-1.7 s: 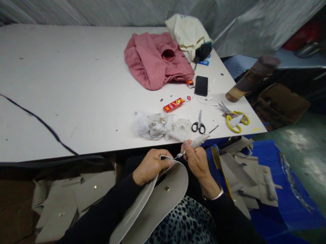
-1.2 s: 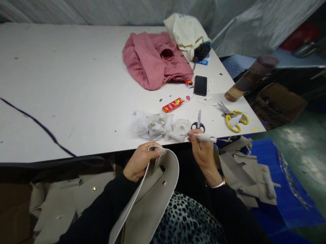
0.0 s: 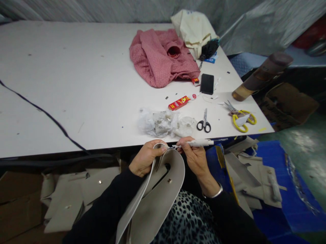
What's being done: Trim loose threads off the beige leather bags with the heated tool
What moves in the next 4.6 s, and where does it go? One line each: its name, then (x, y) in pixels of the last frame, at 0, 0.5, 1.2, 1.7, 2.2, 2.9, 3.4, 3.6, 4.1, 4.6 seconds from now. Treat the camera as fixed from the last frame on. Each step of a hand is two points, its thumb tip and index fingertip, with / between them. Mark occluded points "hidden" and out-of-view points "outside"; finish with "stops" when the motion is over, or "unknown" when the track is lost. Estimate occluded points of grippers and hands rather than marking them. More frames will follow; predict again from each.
white-wrapped heated tool: (196, 143) (200, 172) (169, 180) (163, 183) (166, 170) (165, 173) (177, 179) (221, 173) (214, 137) (209, 136)
beige leather bag: (153, 195) (151, 203) (143, 238) (134, 228) (143, 199) (138, 206) (139, 197) (148, 185) (159, 167) (164, 164)
left hand: (172, 149)/(167, 149) (170, 153)/(165, 153) (162, 174)/(159, 172) (148, 186)/(149, 173) (78, 228)/(78, 227) outside/(121, 236) (114, 225)/(122, 224) (119, 208)/(124, 210) (133, 180)/(134, 187) (136, 173)/(139, 178)
right hand: (181, 141)/(177, 145) (189, 157)/(182, 148) (154, 179)/(161, 174) (149, 180)/(156, 179) (155, 166)/(163, 166) (154, 168)/(162, 168) (163, 174)/(165, 165) (204, 161)/(199, 145) (200, 132)/(196, 134) (192, 133)/(192, 134)

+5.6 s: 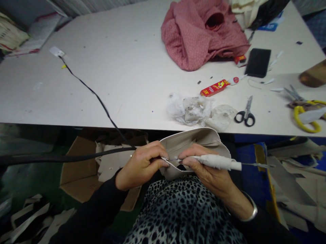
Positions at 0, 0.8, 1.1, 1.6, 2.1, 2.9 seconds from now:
white-wrapped heated tool: (211, 161) (217, 187) (214, 211) (180, 207) (210, 205) (210, 209)
beige leather bag: (187, 150) (189, 156) (185, 167) (182, 173) (178, 170) (174, 170)
left hand: (168, 159)/(169, 162) (164, 173)/(164, 179) (162, 185)/(162, 193) (160, 190)/(163, 199) (156, 194)/(160, 201) (153, 193)/(157, 198)
right hand: (182, 159)/(179, 163) (176, 180)/(173, 182) (186, 186)/(176, 170) (165, 202)/(168, 198) (187, 191)/(193, 188) (188, 193)/(192, 190)

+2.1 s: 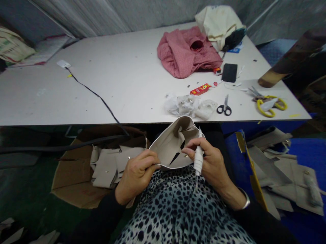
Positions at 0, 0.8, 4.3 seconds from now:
left hand: (158, 163)/(161, 168) (155, 165)/(159, 169) (139, 160)/(138, 155)

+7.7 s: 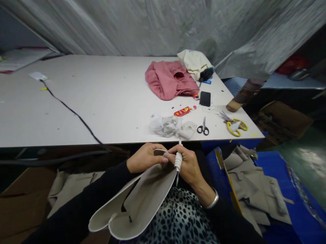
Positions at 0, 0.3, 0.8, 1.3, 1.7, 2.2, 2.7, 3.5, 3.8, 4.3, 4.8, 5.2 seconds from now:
white-wrapped heated tool: (179, 159) (207, 153) (210, 132) (201, 138) (212, 136) (208, 135) (208, 133) (202, 139) (205, 132) (201, 133) (207, 127) (213, 143)
beige leather bag: (139, 200) (147, 187) (167, 173) (169, 170) (171, 171) (172, 174) (173, 174) (167, 171) (168, 171) (169, 172) (169, 177) (160, 188)
left hand: (169, 160)/(167, 158) (174, 147)/(171, 149) (182, 141)/(180, 144) (182, 142)/(182, 145) (184, 144)/(183, 146) (186, 146)/(185, 148) (188, 147)/(185, 150) (179, 141)/(176, 144) (182, 142)/(178, 145) (183, 143)/(179, 146) (184, 147)/(179, 149) (174, 144)/(170, 146)
right hand: (165, 154)/(167, 157) (195, 142)/(189, 138) (199, 129)/(198, 132) (191, 132)/(190, 134) (198, 131)/(196, 133) (196, 134)/(193, 139) (200, 131)/(196, 140) (191, 133)/(191, 134) (194, 131)/(191, 138) (190, 134)/(187, 140) (197, 125)/(193, 133) (201, 132)/(198, 133)

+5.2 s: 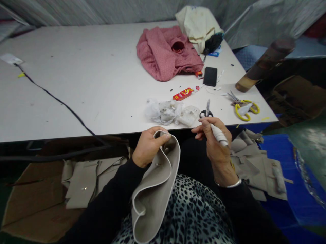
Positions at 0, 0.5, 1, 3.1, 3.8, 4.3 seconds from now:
white-wrapped heated tool: (218, 134) (223, 151) (175, 171) (176, 176) (181, 160) (212, 138)
beige leather bag: (155, 184) (125, 162) (129, 172) (114, 193) (123, 194) (129, 168)
left hand: (171, 134)/(167, 137) (77, 144)/(71, 147) (97, 172)/(97, 175) (95, 199)/(90, 192) (166, 164)/(178, 152) (165, 123)/(163, 125)
right hand: (204, 121)/(200, 121) (203, 137)/(203, 137) (165, 167)/(162, 161) (158, 172)/(167, 170) (166, 154)/(172, 155) (200, 125)/(196, 117)

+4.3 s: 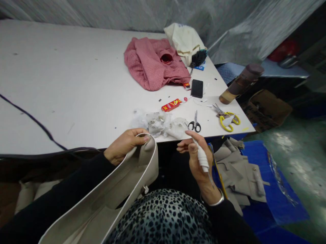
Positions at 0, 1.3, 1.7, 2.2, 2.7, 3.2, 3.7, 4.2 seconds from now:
white-wrapped heated tool: (202, 157) (206, 137) (199, 141) (201, 135) (200, 134) (193, 143) (194, 136) (189, 132)
beige leather bag: (110, 200) (151, 188) (151, 190) (151, 189) (148, 187) (144, 186) (146, 188) (147, 190)
left hand: (154, 140)/(151, 141) (173, 149)/(170, 150) (174, 151)/(172, 152) (173, 152)/(171, 154) unknown
right hand: (190, 143)/(185, 134) (192, 133)/(186, 138) (186, 138)/(181, 144) (191, 131)/(186, 143) (185, 130)/(184, 132) (179, 136)/(180, 137) (180, 133)/(176, 139) (174, 131)/(172, 140)

